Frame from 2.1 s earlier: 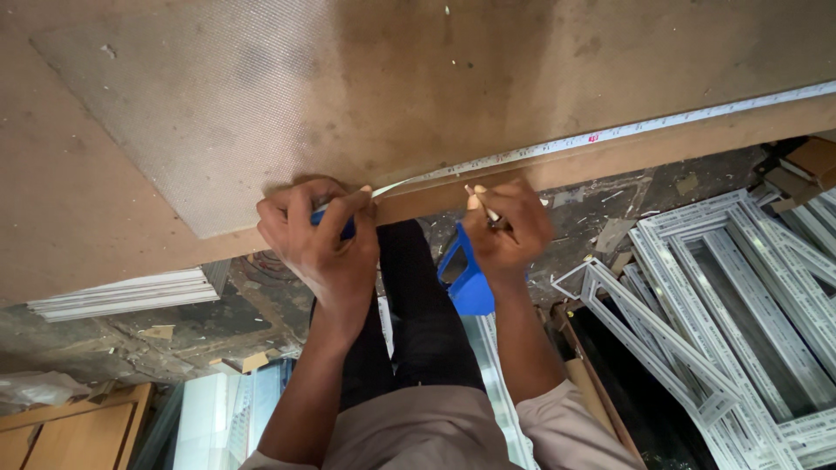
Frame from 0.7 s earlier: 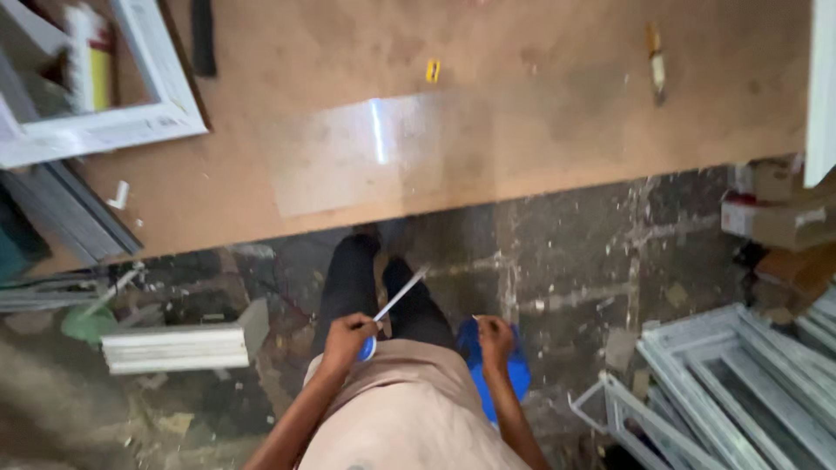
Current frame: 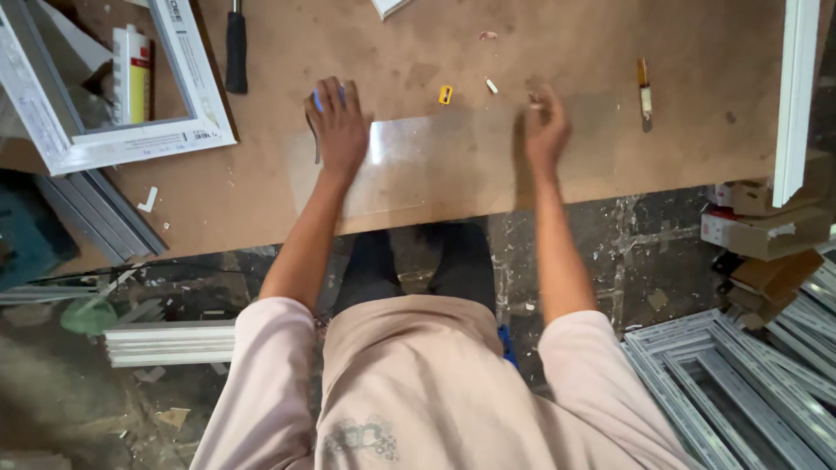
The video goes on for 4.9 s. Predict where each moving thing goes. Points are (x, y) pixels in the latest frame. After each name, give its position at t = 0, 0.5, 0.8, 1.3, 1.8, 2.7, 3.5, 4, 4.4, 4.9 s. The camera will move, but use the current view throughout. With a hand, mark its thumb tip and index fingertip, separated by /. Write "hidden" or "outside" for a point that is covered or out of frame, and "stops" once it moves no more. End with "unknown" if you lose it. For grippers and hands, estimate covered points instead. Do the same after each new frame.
white uPVC profile strip: (798, 65) (798, 65) (798, 65) (823, 32) (501, 135) (398, 123) (426, 97) (404, 106) (397, 96) (400, 115)
yellow-handled glass cutter: (645, 95) (645, 95) (645, 95) (645, 95) (645, 95) (645, 95) (649, 89) (503, 214) (475, 232) (445, 252)
left hand: (378, 113)/(354, 71) (342, 120)/(310, 120) (398, 148)/(370, 127) (397, 153)/(365, 129) (399, 156)/(368, 132) (424, 196)/(427, 155) (403, 205)/(415, 151) (415, 208)/(407, 149) (413, 219)/(411, 155) (417, 222)/(408, 161)
right hand: (529, 90)/(547, 67) (746, 148)/(813, 136) (754, 149)/(803, 134) (755, 130)/(798, 123) (509, 251)/(528, 236) (399, 224)/(406, 247) (643, 94)/(652, 92) (511, 216)/(502, 223) (465, 225)/(465, 219) (435, 242)/(442, 234)

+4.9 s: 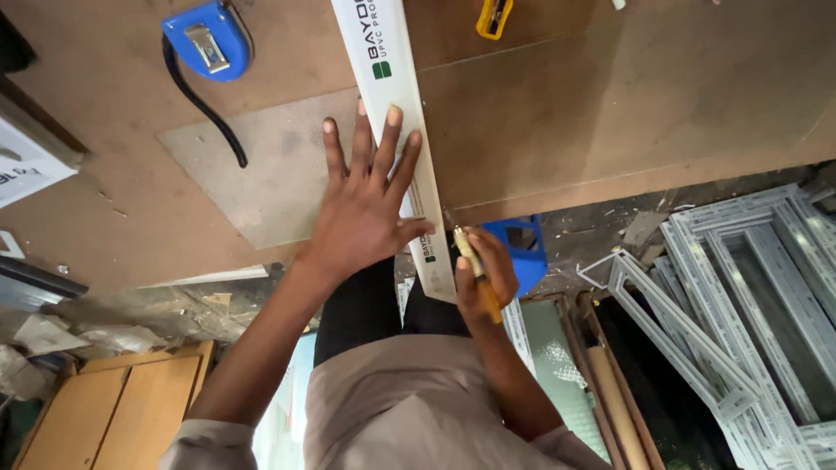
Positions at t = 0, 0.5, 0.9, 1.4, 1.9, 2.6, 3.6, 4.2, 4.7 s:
yellow-handled glass cutter: (477, 270) (462, 277) (460, 271) (474, 272) (470, 273) (463, 254) (444, 163) (444, 185) (459, 266)
left hand: (434, 234)/(414, 133) (433, 235)/(417, 135) (430, 235)/(414, 135) (430, 236)/(415, 137) (429, 236)/(418, 138) (431, 233)/(416, 136) (436, 219)/(419, 132) (430, 210)/(418, 129) (431, 227)/(417, 129)
right hand: (461, 256)/(472, 237) (449, 271)/(464, 237) (452, 267)/(460, 235) (465, 271)/(472, 237) (461, 270)/(466, 237) (454, 251)/(457, 214) (430, 159)/(438, 113) (433, 175)/(439, 135) (449, 255)/(451, 225)

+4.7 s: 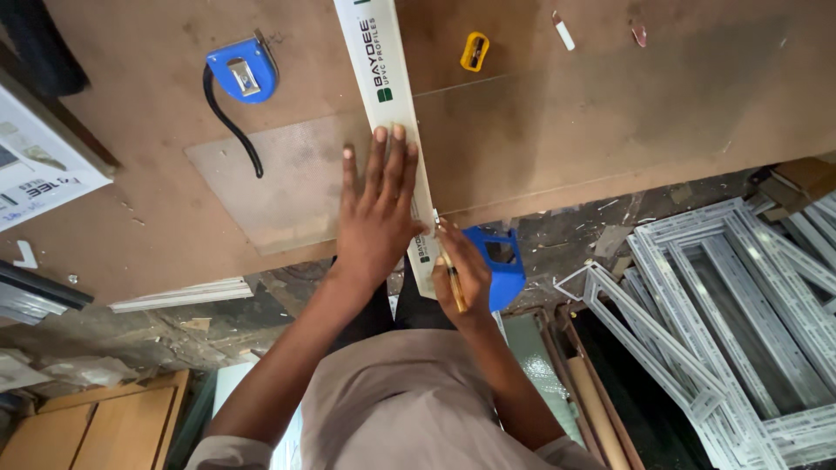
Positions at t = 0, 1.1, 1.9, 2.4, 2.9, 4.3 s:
long textured glass pane: (490, 140) (480, 173) (493, 189) (475, 212) (476, 173) (489, 189)
white uPVC profile strip: (392, 102) (216, 103) stops
yellow-handled glass cutter: (449, 266) (476, 263) (482, 237) (482, 244) (461, 238) (456, 244)
left hand: (423, 233)/(410, 145) (359, 176)/(338, 123) (302, 260)/(314, 246) (278, 280)/(290, 266) (245, 254)/(211, 250) (339, 201)/(292, 166)
right hand: (440, 256)/(441, 230) (501, 245)/(452, 245) (507, 215)/(456, 216) (513, 227)/(477, 225) (476, 226)/(464, 217) (473, 235)/(462, 223)

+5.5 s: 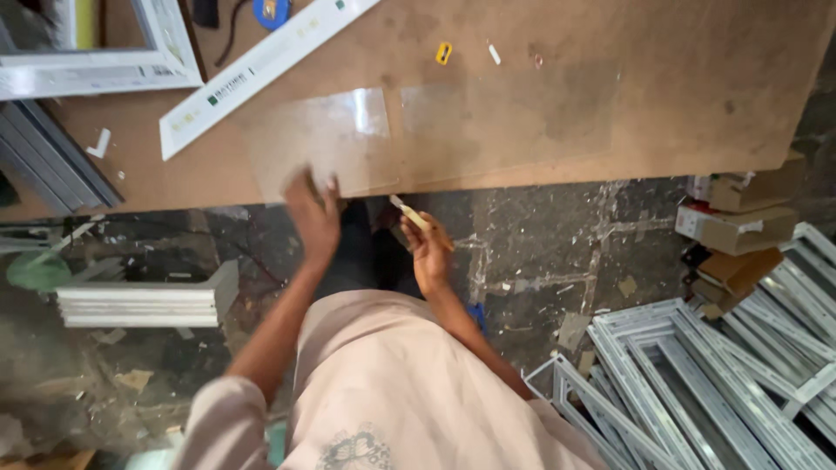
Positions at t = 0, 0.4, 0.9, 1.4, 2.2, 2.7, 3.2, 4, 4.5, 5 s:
long textured glass pane: (509, 124) (509, 124) (509, 124) (547, 124) (564, 126) outside outside outside outside outside
yellow-handled glass cutter: (421, 222) (299, 127) (306, 79) (296, 89) stops
left hand: (331, 175)/(305, 160) (311, 114)/(306, 110) (319, 87)/(295, 50) (522, 132)/(505, 85) (474, 186)/(469, 178) (440, 6)/outside (443, 1)/(440, 1) outside (455, 25)/(452, 32) outside
right hand: (427, 216)/(418, 204) (351, 212)/(343, 187) (457, 200)/(460, 196) (514, 165)/(483, 191) (565, 154)/(551, 134) outside outside outside stops

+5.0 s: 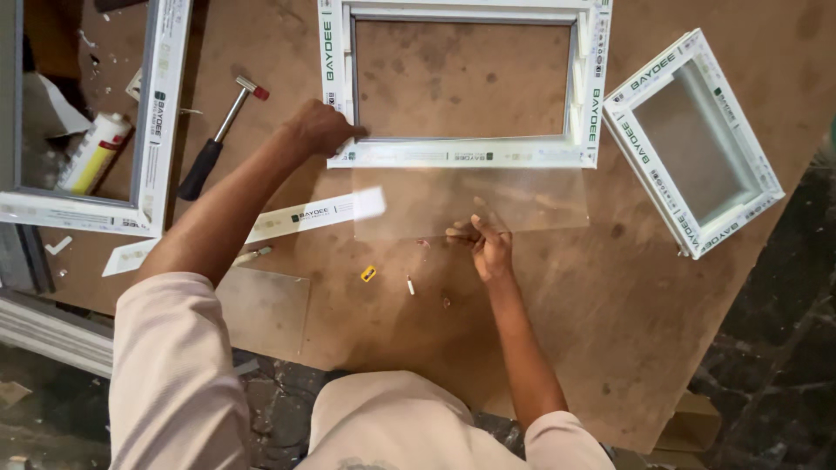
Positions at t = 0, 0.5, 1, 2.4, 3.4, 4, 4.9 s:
long textured glass pane: (470, 189) (470, 197) (469, 196) (469, 191) (461, 181) (464, 172) (463, 165)
left hand: (339, 148)/(368, 136) (338, 133)/(345, 107) (360, 221)/(369, 227) (363, 225)/(369, 223) (353, 209)/(359, 206) (357, 207)/(362, 205) (358, 201)/(365, 199)
right hand: (476, 218)/(475, 199) (478, 222)/(476, 201) (480, 219)/(478, 199) (480, 221)/(479, 200) (469, 210)/(468, 192) (474, 204)/(471, 186) (474, 197)/(472, 180)

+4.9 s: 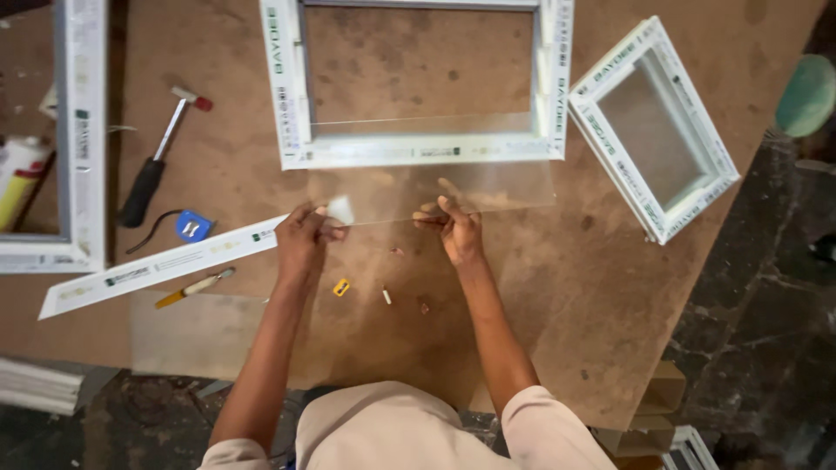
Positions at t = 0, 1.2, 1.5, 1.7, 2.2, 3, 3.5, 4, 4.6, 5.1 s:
long textured glass pane: (431, 167) (474, 344) (473, 354) (471, 347) (477, 369) (542, 377) (470, 364) (447, 364) stops
white uPVC profile strip: (196, 256) (196, 256) (196, 256) (196, 256) (196, 256) (196, 256) (196, 256) (202, 253) (192, 313) (435, 305)
yellow-handled glass cutter: (193, 289) (193, 289) (193, 289) (193, 289) (193, 289) (193, 289) (193, 289) (193, 289) (182, 299) (500, 388)
left hand: (323, 213)/(331, 210) (397, 345)/(404, 327) (400, 346)/(403, 343) (401, 346)/(402, 344) (391, 349)/(402, 333) (359, 290)/(355, 271) (191, 301)/(168, 283) (219, 262)/(200, 233) (222, 348)/(169, 321) (444, 335)/(417, 302)
right hand: (444, 200)/(441, 181) (474, 350)/(469, 322) (477, 365)/(458, 357) (484, 382)/(470, 375) (496, 344)/(520, 318) (556, 372)/(553, 356) (474, 362)/(466, 354) (430, 360)/(434, 370) (164, 314)/(145, 297) (496, 403)/(489, 390)

